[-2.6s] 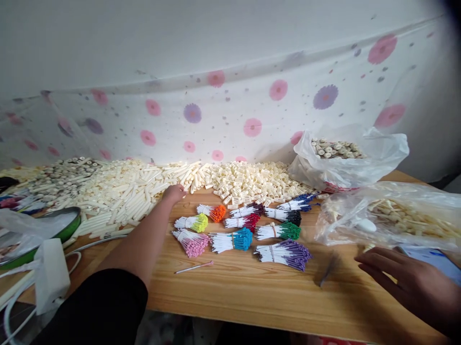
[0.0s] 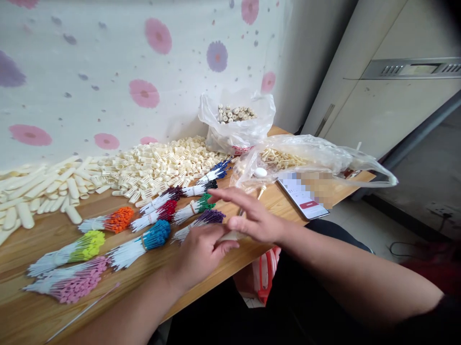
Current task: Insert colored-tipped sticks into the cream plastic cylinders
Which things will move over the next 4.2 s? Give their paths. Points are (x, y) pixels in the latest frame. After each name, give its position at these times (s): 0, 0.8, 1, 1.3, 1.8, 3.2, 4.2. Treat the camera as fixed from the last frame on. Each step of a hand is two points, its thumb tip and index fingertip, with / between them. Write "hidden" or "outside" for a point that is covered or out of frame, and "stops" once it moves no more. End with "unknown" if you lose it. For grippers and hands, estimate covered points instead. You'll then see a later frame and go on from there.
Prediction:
cream slotted plastic cylinder top: hidden (237, 236) (236, 236) (236, 234) (227, 240) (178, 268) (135, 216)
long cream plastic barrel: (229, 236) (228, 240) (227, 240) (227, 239) (216, 249) (167, 280) (117, 228)
left hand: (236, 242)/(238, 238) (233, 243)/(232, 243) (236, 241)/(227, 249) (234, 239)/(228, 247) (227, 254)/(226, 251) (167, 286)/(161, 280) (118, 236)/(114, 236)
right hand: (233, 223)/(211, 193) (224, 216)/(206, 187) (226, 213)/(208, 186) (222, 208)/(206, 189) (237, 244)/(215, 233) (182, 265)/(189, 258) (136, 220)/(135, 211)

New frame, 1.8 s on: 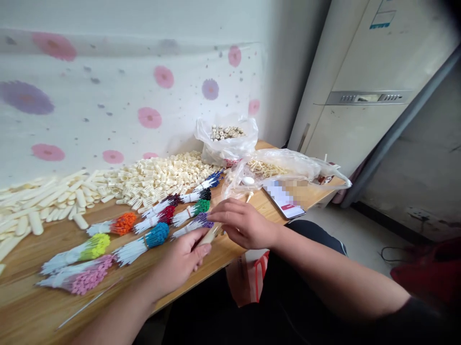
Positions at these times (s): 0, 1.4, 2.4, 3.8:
cream slotted plastic cylinder top: (215, 228) (176, 256) (143, 215) (133, 205)
long cream plastic barrel: (207, 238) (168, 265) (127, 225) (122, 222)
left hand: (216, 240)/(216, 240) (168, 268)/(162, 266) (128, 230)/(124, 232) (139, 225)/(138, 228)
right hand: (222, 227)/(206, 220) (180, 253)/(186, 248) (143, 218)/(142, 211) (143, 216)/(144, 222)

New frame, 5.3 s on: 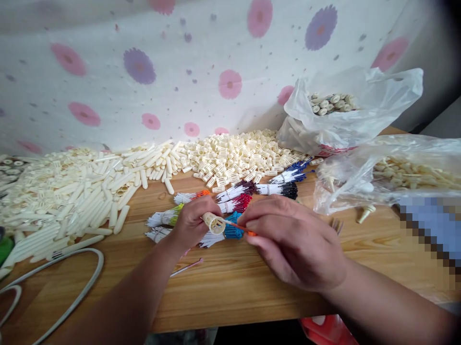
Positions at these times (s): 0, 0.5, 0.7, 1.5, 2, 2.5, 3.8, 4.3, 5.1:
cream slotted plastic cylinder top: (216, 224) (225, 205) (228, 208) (177, 171) (150, 170) (182, 175) (213, 222) (220, 215) (221, 202)
long cream plastic barrel: (207, 218) (212, 205) (213, 208) (174, 182) (153, 185) (175, 187) (206, 215) (208, 210) (206, 202)
orange-tipped stick: (238, 226) (233, 201) hidden hidden hidden hidden hidden hidden hidden
yellow-tipped stick: hidden hidden hidden hidden hidden (194, 209) (231, 228) (223, 215) hidden
left hand: (225, 217)/(218, 223) (213, 211)/(220, 203) (217, 213)/(221, 203) (174, 180)/(185, 185) (148, 176)/(163, 183) (190, 189)/(188, 192) (223, 219)/(223, 221) (213, 222)/(223, 208) (214, 207)/(214, 198)
right hand: (246, 238)/(237, 247) (239, 210)/(234, 213) (239, 207)/(238, 212) (235, 193)/(226, 190) (177, 207)/(180, 208) (210, 200)/(208, 203) (245, 239)/(228, 250) (234, 219)/(222, 220) (230, 204)/(226, 209)

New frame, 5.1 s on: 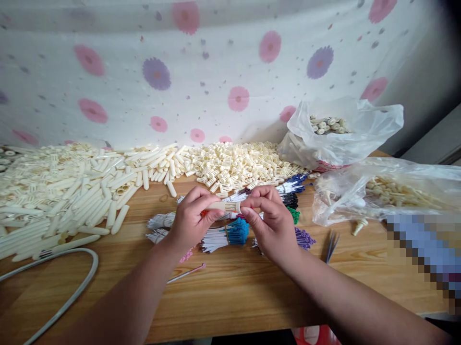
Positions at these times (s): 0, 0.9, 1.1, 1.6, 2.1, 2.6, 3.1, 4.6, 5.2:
cream slotted plastic cylinder top: (232, 206) (168, 174) (170, 178) (175, 182) (178, 185) (213, 204) (206, 195) (229, 215) (232, 206)
long cream plastic barrel: (216, 205) (166, 187) (166, 189) (170, 191) (184, 200) (200, 210) (203, 207) (216, 209) (215, 206)
pink-tipped stick: hidden hidden hidden hidden hidden (207, 227) (219, 216) (236, 216) hidden
left hand: (224, 211)/(223, 202) (160, 177)/(178, 188) (159, 180)/(178, 190) (163, 182)/(180, 193) (169, 184)/(182, 193) (214, 220)/(210, 218) (222, 213)/(221, 217) (218, 218)/(227, 199) (224, 213)/(220, 201)
right hand: (242, 208)/(238, 212) (178, 220)/(181, 218) (174, 228)/(176, 226) (182, 237)/(184, 238) (182, 238)/(186, 239) (225, 215)/(224, 219) (237, 207)/(231, 204) (240, 215)/(242, 218) (242, 208)/(240, 213)

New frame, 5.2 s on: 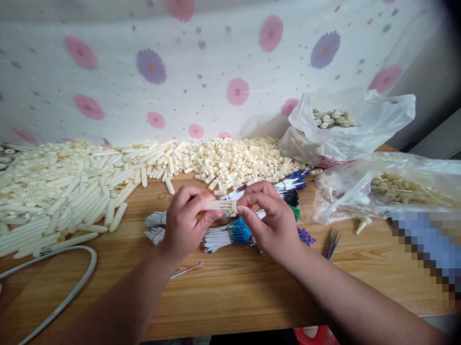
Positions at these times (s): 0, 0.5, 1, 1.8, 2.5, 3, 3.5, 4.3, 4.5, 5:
cream slotted plastic cylinder top: (228, 206) (221, 204) (226, 212) (215, 216) (215, 207) (215, 204) (221, 224) (227, 226) (237, 223) (238, 212)
long cream plastic barrel: (212, 205) (212, 214) (209, 212) (206, 215) (213, 218) (212, 216) (216, 217) (218, 218) (223, 215) (221, 210)
light-blue-tipped stick: hidden hidden hidden (229, 212) (229, 237) (231, 231) (308, 239) (245, 227) hidden hidden
left hand: (221, 212)/(216, 200) (229, 220)/(216, 224) (213, 219)/(207, 224) (208, 224)/(205, 224) (233, 224)/(228, 229) (233, 222)/(230, 227) (235, 217)/(238, 212) (235, 221)/(235, 212) (230, 230)/(237, 205) (234, 216)/(229, 204)
right hand: (239, 208)/(236, 213) (250, 226)/(248, 226) (243, 232)/(242, 234) (242, 213)/(234, 209) (238, 212)/(231, 207) (235, 217)/(231, 216) (324, 248)/(352, 261) (260, 233)/(249, 233) (256, 223)/(248, 225) (253, 216)/(248, 218)

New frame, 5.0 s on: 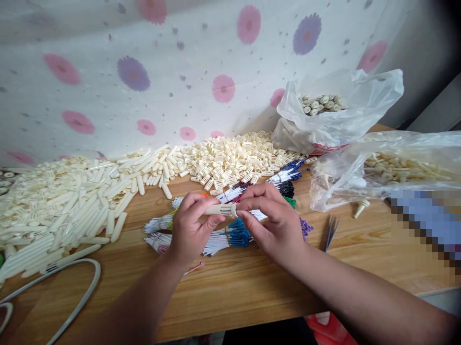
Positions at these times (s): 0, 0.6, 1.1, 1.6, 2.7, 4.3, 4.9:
cream slotted plastic cylinder top: (228, 209) (223, 201) (238, 225) (215, 195) (200, 216) (224, 204) (226, 201)
long cream plastic barrel: (212, 209) (211, 206) (224, 219) (205, 203) hidden (210, 205) (211, 205)
red-tipped stick: hidden hidden hidden (235, 209) (247, 203) hidden hidden
left hand: (225, 214)/(221, 203) (220, 206)/(218, 208) (215, 216)/(231, 215) (217, 205)/(219, 204) (221, 208)/(218, 210) (216, 207)/(220, 200) (218, 206)/(218, 200)
right hand: (241, 212)/(237, 215) (246, 199)/(244, 203) (242, 202)/(240, 204) (253, 194)/(251, 201) (270, 206)/(269, 206) (237, 201)/(235, 206) (239, 202)/(231, 205)

